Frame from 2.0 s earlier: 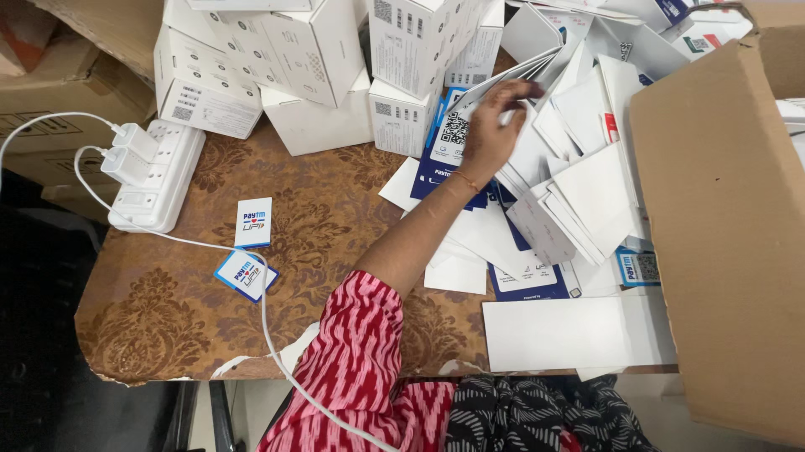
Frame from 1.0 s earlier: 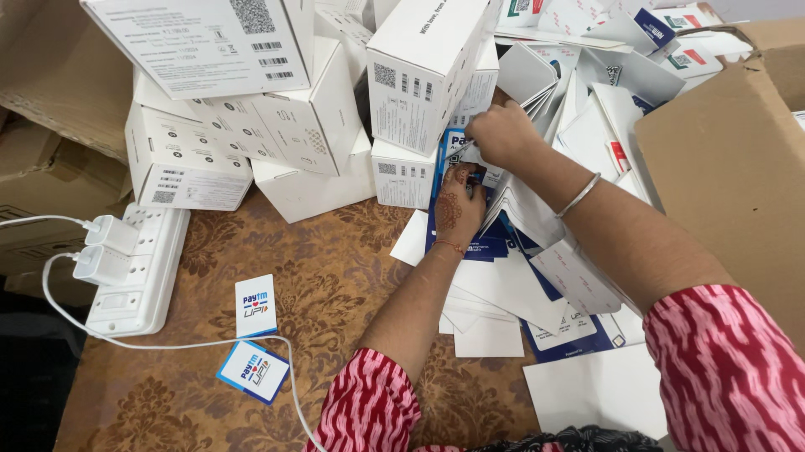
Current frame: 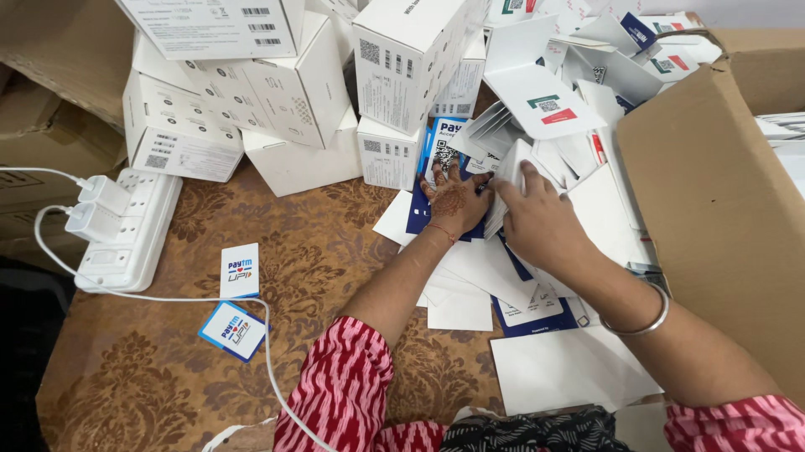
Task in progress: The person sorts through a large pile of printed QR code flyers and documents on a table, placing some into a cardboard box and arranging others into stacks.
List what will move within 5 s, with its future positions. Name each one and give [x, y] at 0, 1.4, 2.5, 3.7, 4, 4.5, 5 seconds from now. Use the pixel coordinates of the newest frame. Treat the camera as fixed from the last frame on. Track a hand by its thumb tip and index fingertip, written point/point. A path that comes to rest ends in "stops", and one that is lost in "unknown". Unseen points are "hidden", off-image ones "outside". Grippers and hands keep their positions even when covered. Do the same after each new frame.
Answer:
stack of blue Paytm QR flyers: [443, 161] [466, 192] [523, 103] [363, 134] [375, 139] [387, 141] [397, 147]
left hand: [491, 191]/[487, 173] [458, 173]/[454, 150] [457, 145]/[416, 88] [325, 106]/[382, 73] [343, 110]/[397, 81] [353, 108]/[415, 84] [357, 101]/[426, 88]
right hand: [507, 214]/[502, 178] [488, 240]/[500, 191] [561, 107]/[566, 95] [421, 233]/[437, 178] [426, 243]/[426, 235] [593, 106]/[586, 106] [461, 203]/[429, 189]

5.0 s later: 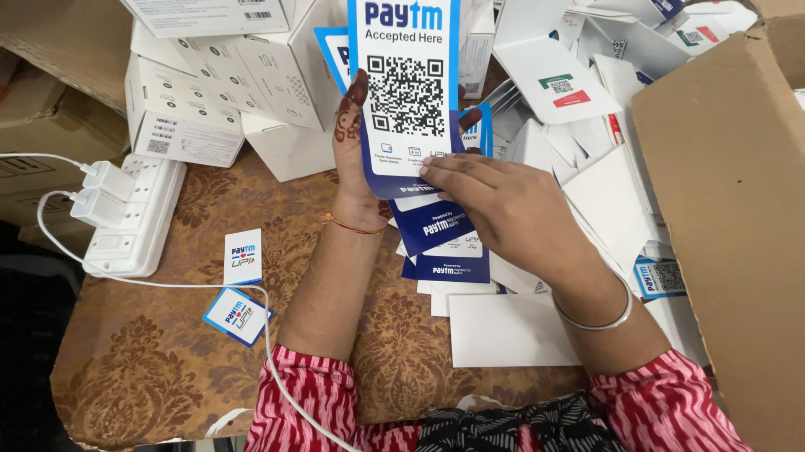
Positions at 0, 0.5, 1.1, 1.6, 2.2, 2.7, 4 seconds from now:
stack of blue Paytm QR flyers: [396, 126] [397, 117] [336, 87] [329, 90] [374, 117] [391, 121] [360, 82]
blue Paytm QR flyer: [449, 239] [449, 239] [449, 239] [460, 212] [548, 77] [400, 102] hidden
left hand: [354, 77]/[428, 62] [345, 78]/[427, 52] [347, 86]/[367, 40] [341, 88]/[351, 37] [334, 80]/[389, 58] [322, 80]/[401, 50] [384, 92]/[394, 74]
right hand: [464, 186]/[430, 171] [458, 224]/[436, 189] [462, 218]/[461, 150] [465, 288]/[424, 227] [583, 109]/[588, 93] [485, 175]/[456, 172] [485, 156]/[498, 163]

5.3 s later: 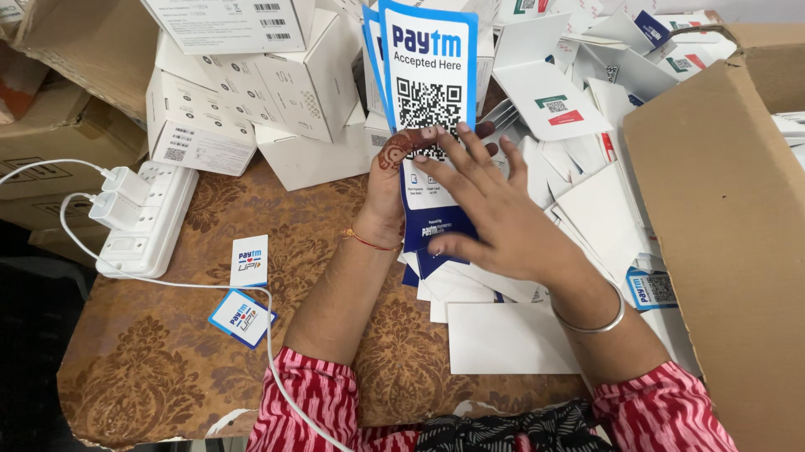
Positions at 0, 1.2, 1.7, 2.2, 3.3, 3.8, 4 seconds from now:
stack of blue Paytm QR flyers: [428, 119] [346, 118] [486, 85] [503, 125] [298, 104] [367, 111] [408, 135]
blue Paytm QR flyer: [448, 211] [448, 211] [448, 211] [448, 211] [451, 201] [482, 168] [569, 106]
left hand: [417, 132]/[448, 120] [339, 151]/[355, 65] [321, 114]/[308, 55] [382, 110]/[395, 90] [350, 125]/[337, 70] [395, 118]/[402, 102] [389, 106]/[434, 106]
right hand: [433, 242]/[420, 166] [493, 182]/[466, 126] [563, 109]/[577, 77] [579, 120]/[597, 81] [415, 269]/[425, 207] [505, 163]/[506, 149] [598, 125]/[595, 85]

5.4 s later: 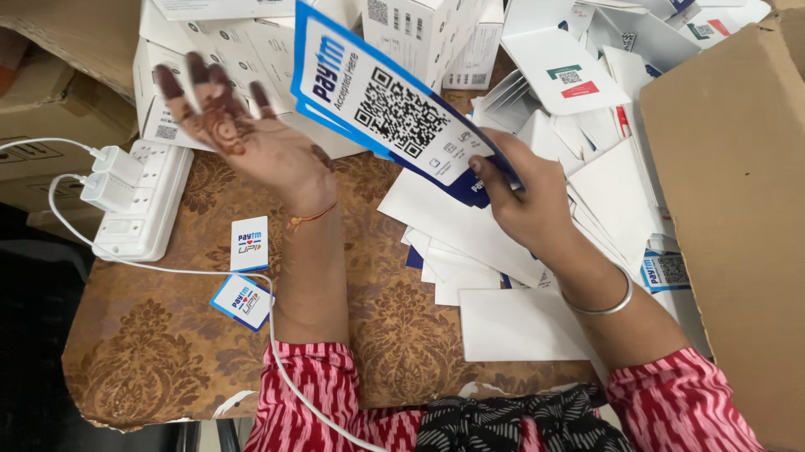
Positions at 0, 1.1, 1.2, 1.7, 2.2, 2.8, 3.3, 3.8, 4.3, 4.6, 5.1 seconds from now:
stack of blue Paytm QR flyers: [400, 110] hidden hidden outside outside outside outside stops
small Paytm UPI sticker: [249, 244] [249, 244] [249, 244] [249, 244] [249, 244] [249, 244] [249, 244] [249, 244] [249, 244] [249, 244] [230, 235]
small blue-bordered Paytm UPI sticker: [243, 301] [243, 301] [243, 301] [243, 301] [243, 301] [243, 301] [243, 301] [243, 301] [243, 301] [243, 301] [237, 280]
large brown cardboard box: [736, 207] [736, 207] [736, 207] [781, 304] [732, 313] [713, 316] [715, 315] [756, 281] [741, 228] stops
left hand: [203, 122]/[175, 86] [599, 132]/[591, 60] [724, 180]/[761, 113] [787, 201]/[773, 192] [804, 193]/[792, 194] outside/[804, 197] outside [716, 176]/[754, 149] [456, 179]/[462, 168] [441, 193]/[442, 167] [437, 181]/[435, 152]

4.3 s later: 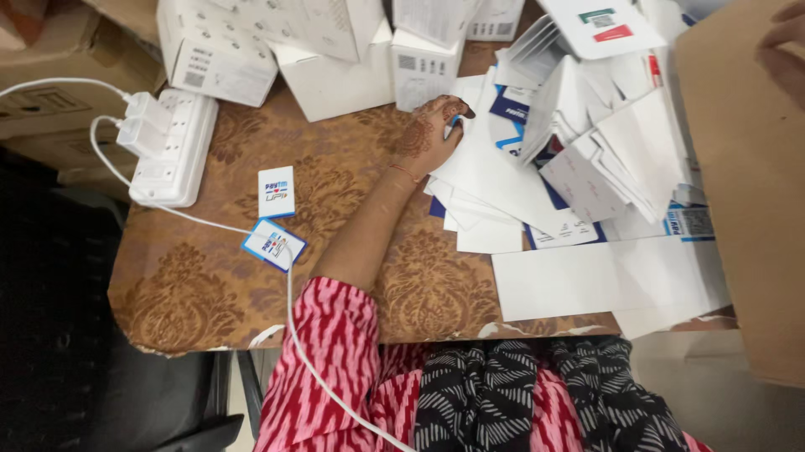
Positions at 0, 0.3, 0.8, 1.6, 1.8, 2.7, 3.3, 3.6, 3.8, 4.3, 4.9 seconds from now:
small Paytm UPI sticker: [277, 192] [277, 192] [239, 199] [351, 107] [404, 132] [433, 127] hidden hidden hidden hidden hidden
small blue-bordered Paytm UPI sticker: [274, 245] [274, 245] [252, 243] [375, 84] [419, 106] [434, 122] [462, 89] [534, 31] outside outside hidden
large brown cardboard box: [748, 188] [748, 188] [748, 188] [748, 188] [748, 188] [748, 188] [748, 188] [748, 188] [748, 188] [798, 223] [751, 241]
left hand: [460, 126]/[465, 114] [444, 143]/[444, 116] [441, 129]/[437, 99] [402, 95]/[411, 89] [368, 80]/[410, 75] [446, 142]/[447, 115] [458, 129]/[422, 87] [532, 87]/[498, 24] [593, 41]/outside outside outside
right hand: [716, 85]/[724, 68] [353, 205]/[345, 164] [265, 269]/[218, 221] [369, 83]/[359, 48] [409, 99]/[405, 79] [442, 110]/[417, 73] [474, 90]/[457, 66] [548, 30]/outside outside outside outside

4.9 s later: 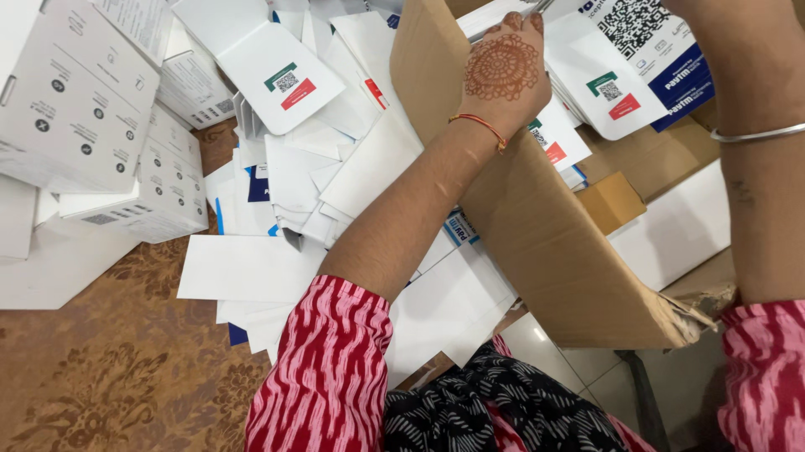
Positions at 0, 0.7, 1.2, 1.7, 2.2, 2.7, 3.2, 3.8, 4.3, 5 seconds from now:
white folded QR stand card: [274, 73] [274, 73] [274, 73] [274, 73] [285, 78] [307, 101] [182, 254] [183, 247] [172, 222] [14, 252]
large brown cardboard box: [566, 232] [345, 303] stops
left hand: [534, 66]/[530, 25] [419, 119]/[414, 89] [265, 178]/[258, 165] [271, 185]/[259, 162] [273, 184]/[260, 161] [274, 194]/[264, 174] [171, 255]/[231, 201] [213, 262]/[242, 209] [234, 253]/[182, 213] [80, 226]/[48, 187]
right hand: [631, 37]/[642, 24] [545, 56]/[570, 47] [412, 143]/[421, 115] [260, 168]/[257, 137] [282, 112]/[314, 57] [298, 129]/[338, 83] [202, 319]/[208, 247] [226, 288]/[234, 239] [267, 243]/[240, 232] [238, 123]/[238, 131]

